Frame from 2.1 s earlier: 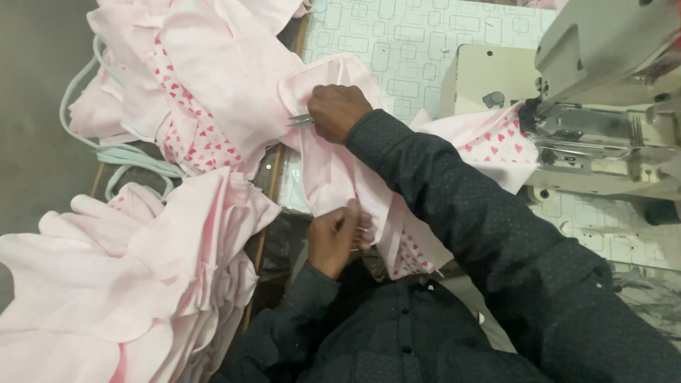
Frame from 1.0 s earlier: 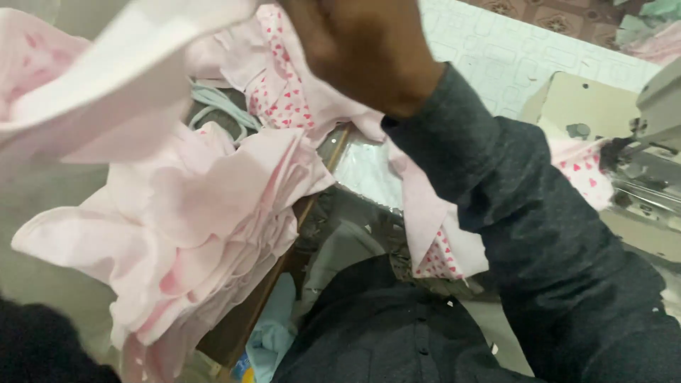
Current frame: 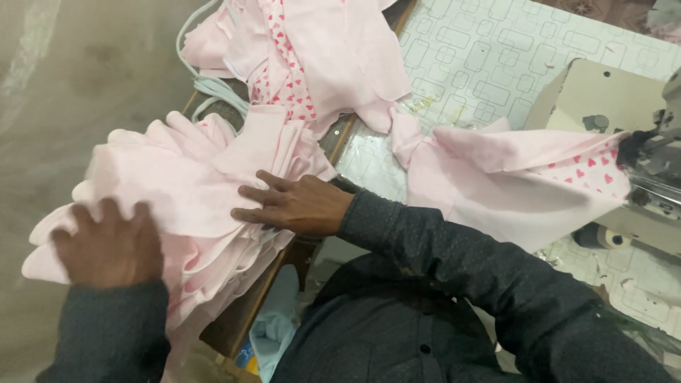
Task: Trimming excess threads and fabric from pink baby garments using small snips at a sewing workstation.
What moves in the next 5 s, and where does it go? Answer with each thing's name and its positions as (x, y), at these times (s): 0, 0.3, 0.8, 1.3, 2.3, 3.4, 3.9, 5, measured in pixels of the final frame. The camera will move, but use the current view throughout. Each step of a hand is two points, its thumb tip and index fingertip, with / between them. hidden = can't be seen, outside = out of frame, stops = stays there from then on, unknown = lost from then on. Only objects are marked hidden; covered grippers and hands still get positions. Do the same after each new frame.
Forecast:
red-handled thread snips: hidden hidden (644, 270) (624, 246) (635, 252) (667, 258) (621, 255) (616, 242)
pink heart-print baby garment: (511, 181) (511, 181) (512, 198) (596, 225) outside outside outside outside
left hand: (150, 231)/(139, 216) (261, 248)/(273, 204) (429, 173)/(457, 176) (386, 253)/(401, 256) (429, 199)/(445, 208) (437, 176)/(460, 191) (447, 178)/(464, 192) (455, 136)/(482, 153)
right hand: (281, 210)/(237, 214) (329, 249)/(304, 235) (607, 240)/(597, 228) (573, 228)/(593, 224) (582, 232)/(593, 224) (602, 238)/(620, 260) (597, 243)/(590, 210) (595, 218)/(588, 218)

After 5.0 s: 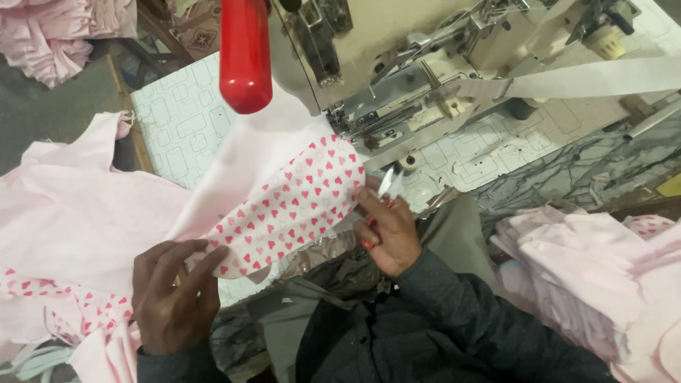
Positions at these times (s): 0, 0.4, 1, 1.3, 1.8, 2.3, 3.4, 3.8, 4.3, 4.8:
red-handled thread snips: (385, 194) (369, 204) (401, 166) (403, 167) (395, 154) hidden (385, 199) (429, 171) (407, 168) (407, 202)
pink heart-print baby garment: (277, 186) (279, 181) (306, 194) (299, 175) (291, 175) (298, 204) (313, 225) (344, 205) (308, 194) (310, 202)
left hand: (194, 256)/(222, 251) (211, 251)/(232, 247) (366, 275)/(369, 262) (367, 235)/(369, 225) (343, 252)/(311, 244) (313, 305)/(297, 303) (331, 184)/(337, 147) (332, 184)/(329, 156) (282, 99)/(261, 83) (322, 250)/(313, 220)
right hand: (356, 194)/(357, 194) (341, 198)/(344, 207) (358, 169)/(382, 154) (356, 177)/(389, 156) (356, 154)/(394, 146) (351, 242)/(341, 235) (354, 218)/(353, 216) (390, 195)/(401, 193) (366, 176)/(379, 167) (378, 210)/(383, 192)

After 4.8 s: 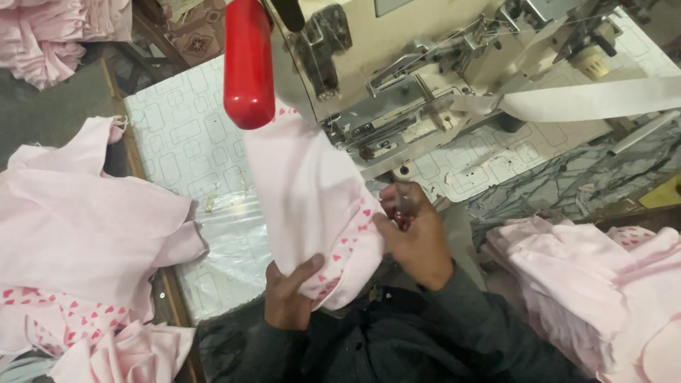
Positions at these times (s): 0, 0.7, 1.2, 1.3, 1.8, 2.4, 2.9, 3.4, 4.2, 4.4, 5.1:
red-handled thread snips: (403, 209) (403, 191) (422, 186) (412, 182) (374, 200) (400, 177) (373, 184) (291, 266) (383, 225) (396, 223) (371, 208)
pink heart-print baby garment: (309, 207) (321, 205) (309, 194) (295, 177) (292, 169) (295, 159) (287, 165) (219, 138) stops
pink heart-print baby garment: (85, 229) (85, 229) (85, 229) (85, 229) (85, 229) (85, 229) (85, 229) (85, 229) (341, 260) (359, 261) (288, 225)
left hand: (320, 254)/(311, 225) (343, 248)/(335, 218) (319, 205)/(301, 197) (286, 187)/(268, 173) (310, 204)/(316, 175) (338, 209)/(328, 163) (289, 158)/(283, 128) (174, 200)/(192, 178) (278, 243)/(274, 227) (293, 236)/(294, 220) (288, 128)/(275, 129)
right hand: (376, 216)/(380, 199) (367, 212)/(375, 192) (378, 204)/(386, 190) (368, 196)/(380, 184) (338, 202)/(353, 216) (359, 181)/(364, 188) (330, 189)/(338, 188) (275, 276)/(269, 285) (349, 250)/(341, 232) (365, 227)/(360, 230) (341, 225)/(351, 234)

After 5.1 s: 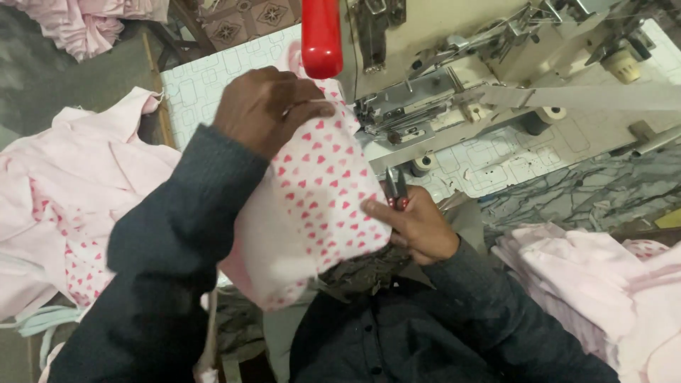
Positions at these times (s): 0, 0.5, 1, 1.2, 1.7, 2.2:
red-handled thread snips: (397, 191) (432, 174) (430, 171) (415, 170) (363, 212) (390, 194)
pink heart-print baby garment: (309, 207) (340, 192) (349, 191) (329, 178) (327, 177) (323, 177)
left hand: (327, 107)/(313, 108) (360, 146)/(357, 131) (353, 128)/(350, 112) (337, 99)/(336, 92) (363, 179)/(378, 139) (366, 208)/(372, 139)
right hand: (367, 205)/(375, 214) (402, 177)/(399, 189) (398, 172)/(394, 177) (381, 170)/(380, 170) (328, 209)/(332, 219) (364, 189)/(362, 191)

